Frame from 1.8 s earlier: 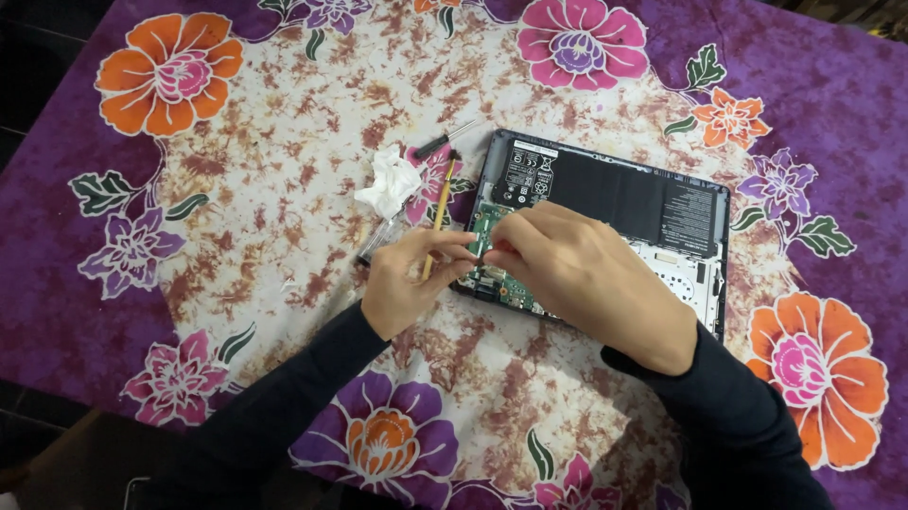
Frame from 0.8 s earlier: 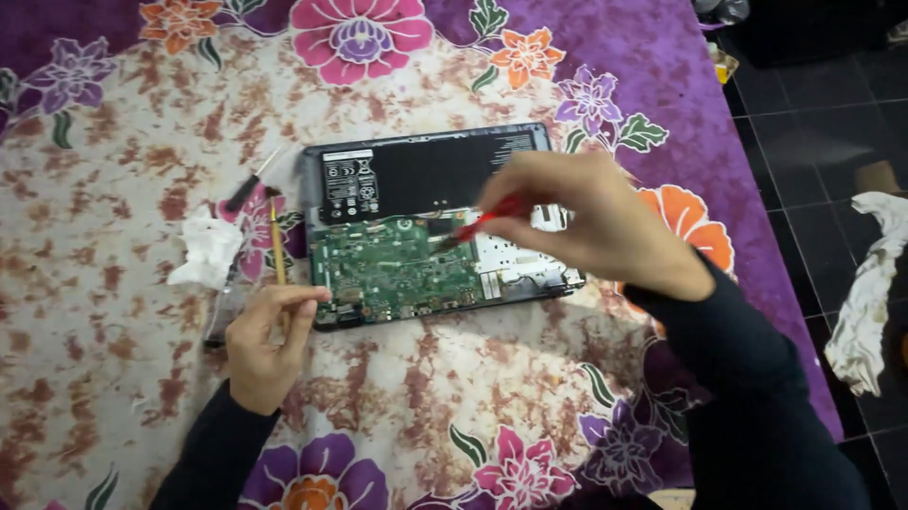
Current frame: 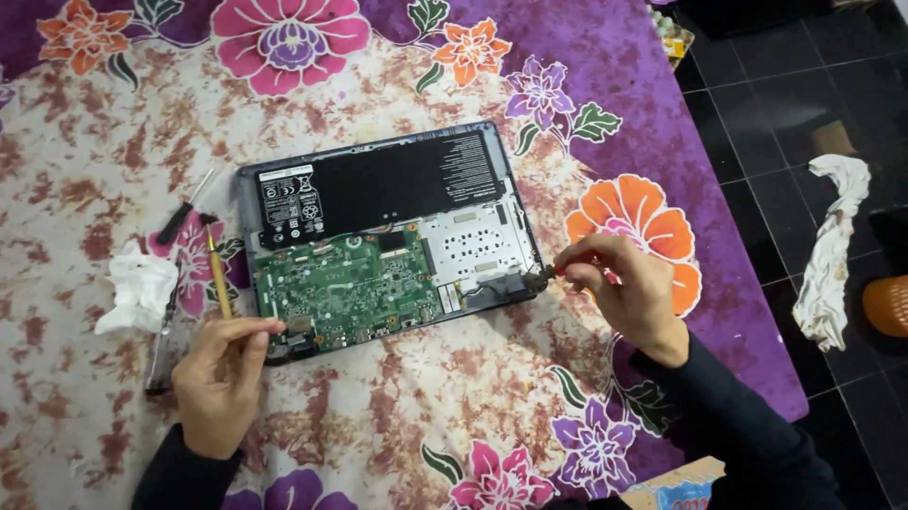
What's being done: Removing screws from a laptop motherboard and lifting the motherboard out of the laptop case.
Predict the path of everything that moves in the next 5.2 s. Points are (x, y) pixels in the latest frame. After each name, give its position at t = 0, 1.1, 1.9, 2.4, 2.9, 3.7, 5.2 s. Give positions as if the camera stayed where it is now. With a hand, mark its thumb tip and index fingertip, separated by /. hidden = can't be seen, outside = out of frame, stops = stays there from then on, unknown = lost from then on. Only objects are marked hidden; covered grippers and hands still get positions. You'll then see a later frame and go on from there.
red-handled screwdriver: (570, 262) (567, 260) (556, 283) (567, 263) (556, 266) (560, 272) (550, 268)
left hand: (264, 333)/(270, 324) (267, 333)/(273, 323) (482, 294)/(499, 251) (561, 279)/(578, 231) (555, 278)/(565, 267) (560, 292)/(562, 274) (557, 283)/(567, 262)
right hand: (567, 272)/(574, 253) (580, 243)/(588, 243) (565, 287)/(547, 289) (563, 272)/(543, 256) (590, 295)/(552, 273) (567, 294)/(571, 276) (594, 280)/(553, 263)

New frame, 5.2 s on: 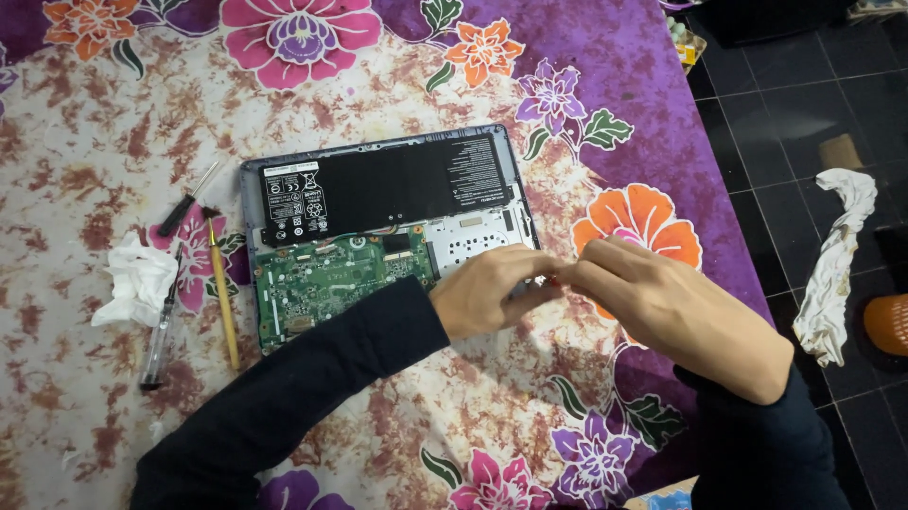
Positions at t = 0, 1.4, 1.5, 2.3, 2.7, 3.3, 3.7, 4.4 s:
left hand: (560, 295)/(572, 274) (564, 302)/(573, 272) (558, 292)/(559, 288) (560, 295)/(553, 286) (564, 302)/(547, 288) (562, 291)/(562, 283) (561, 292)/(564, 280) (560, 292)/(570, 277)
right hand: (599, 294)/(558, 276) (595, 292)/(551, 265) (599, 291)/(561, 281) (562, 306)/(563, 278) (565, 308)/(557, 280) (609, 297)/(558, 287) (602, 297)/(566, 289) (598, 295)/(575, 294)

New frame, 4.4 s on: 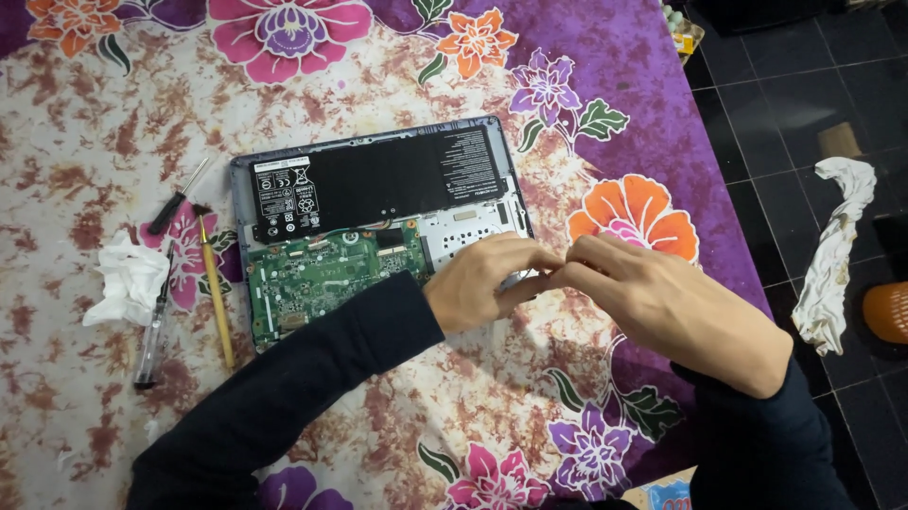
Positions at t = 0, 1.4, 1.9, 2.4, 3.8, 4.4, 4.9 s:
left hand: (553, 284)/(563, 269) (556, 291)/(552, 276) (555, 293)/(554, 278) (555, 296)/(546, 282) (557, 295)/(558, 278) stops
right hand: (591, 287)/(568, 286) (566, 298)/(561, 278) (559, 306)/(556, 272) (561, 307)/(553, 268) (579, 296)/(568, 289) (594, 289)/(581, 294) (565, 302)/(570, 275)

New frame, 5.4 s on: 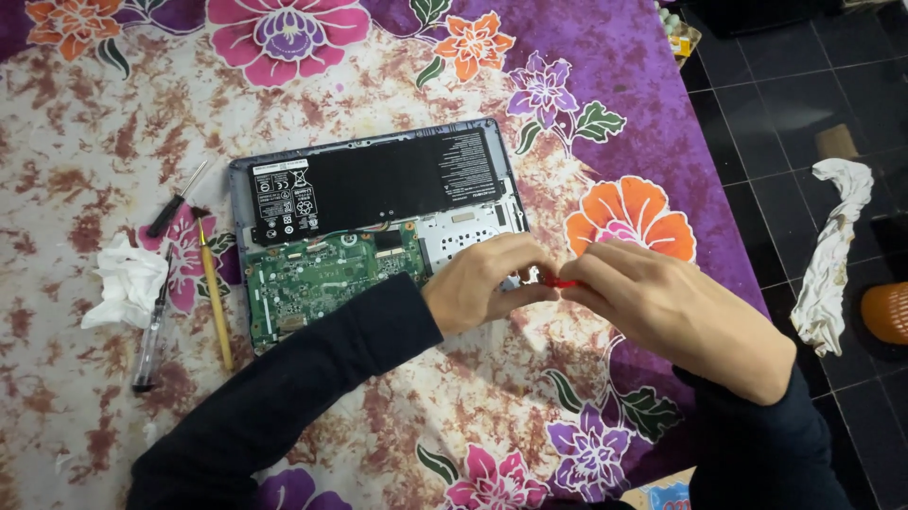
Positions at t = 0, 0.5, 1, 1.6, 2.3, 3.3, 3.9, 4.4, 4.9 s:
right hand: (563, 302)/(576, 289) (577, 297)/(569, 279) (605, 283)/(576, 278) (566, 299)/(563, 267) (580, 295)/(570, 280) (563, 304)/(558, 273) (598, 285)/(569, 288) (567, 299)/(559, 279) (554, 309)/(557, 277)

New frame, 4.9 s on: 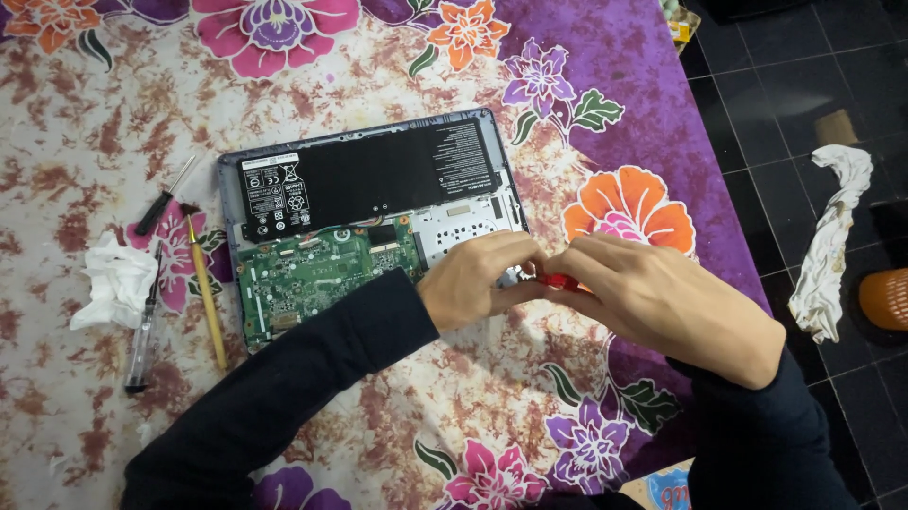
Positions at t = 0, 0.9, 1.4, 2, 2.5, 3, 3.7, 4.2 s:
red-handled screwdriver: (558, 280) (593, 245) (579, 249) (572, 263) (568, 263) (562, 267) (570, 267) (573, 271)
left hand: (552, 292)/(544, 278) (542, 262)/(537, 255) (540, 256)/(549, 246) (545, 266)/(551, 255) (547, 273)/(556, 251) (553, 283)/(575, 256) (575, 282)/(577, 273) (579, 285)/(578, 275)
right hand: (550, 304)/(553, 271) (598, 262)/(601, 242) (577, 266)/(586, 244) (572, 279)/(574, 260) (567, 280)/(568, 258) (610, 288)/(555, 277) (614, 285)/(579, 274) (601, 291)/(598, 290)

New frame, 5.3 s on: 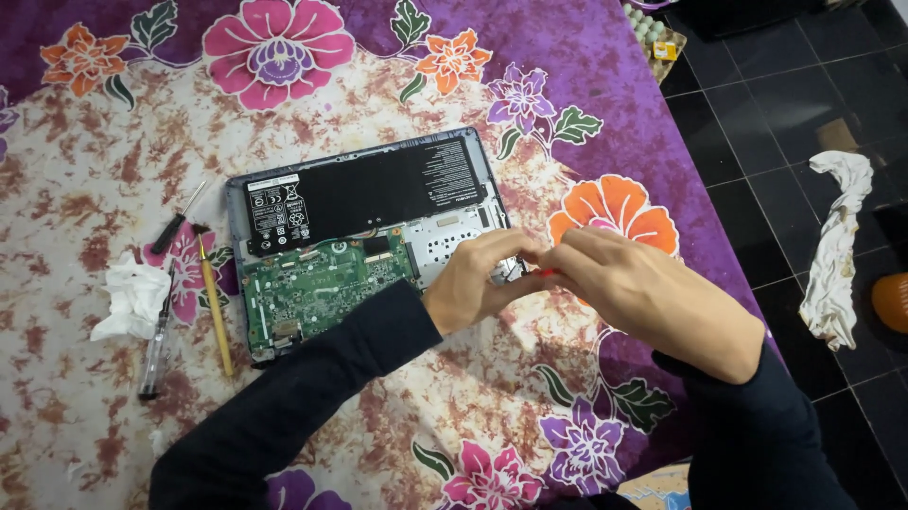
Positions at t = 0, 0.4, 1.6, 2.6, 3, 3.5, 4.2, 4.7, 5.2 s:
right hand: (563, 283)/(556, 272) (547, 280)/(554, 271) (539, 281)/(544, 258) (579, 274)/(549, 277) (578, 276)/(553, 278) (553, 279)/(532, 258) (568, 274)/(547, 276) (539, 286)/(545, 269) (562, 280)/(555, 277)

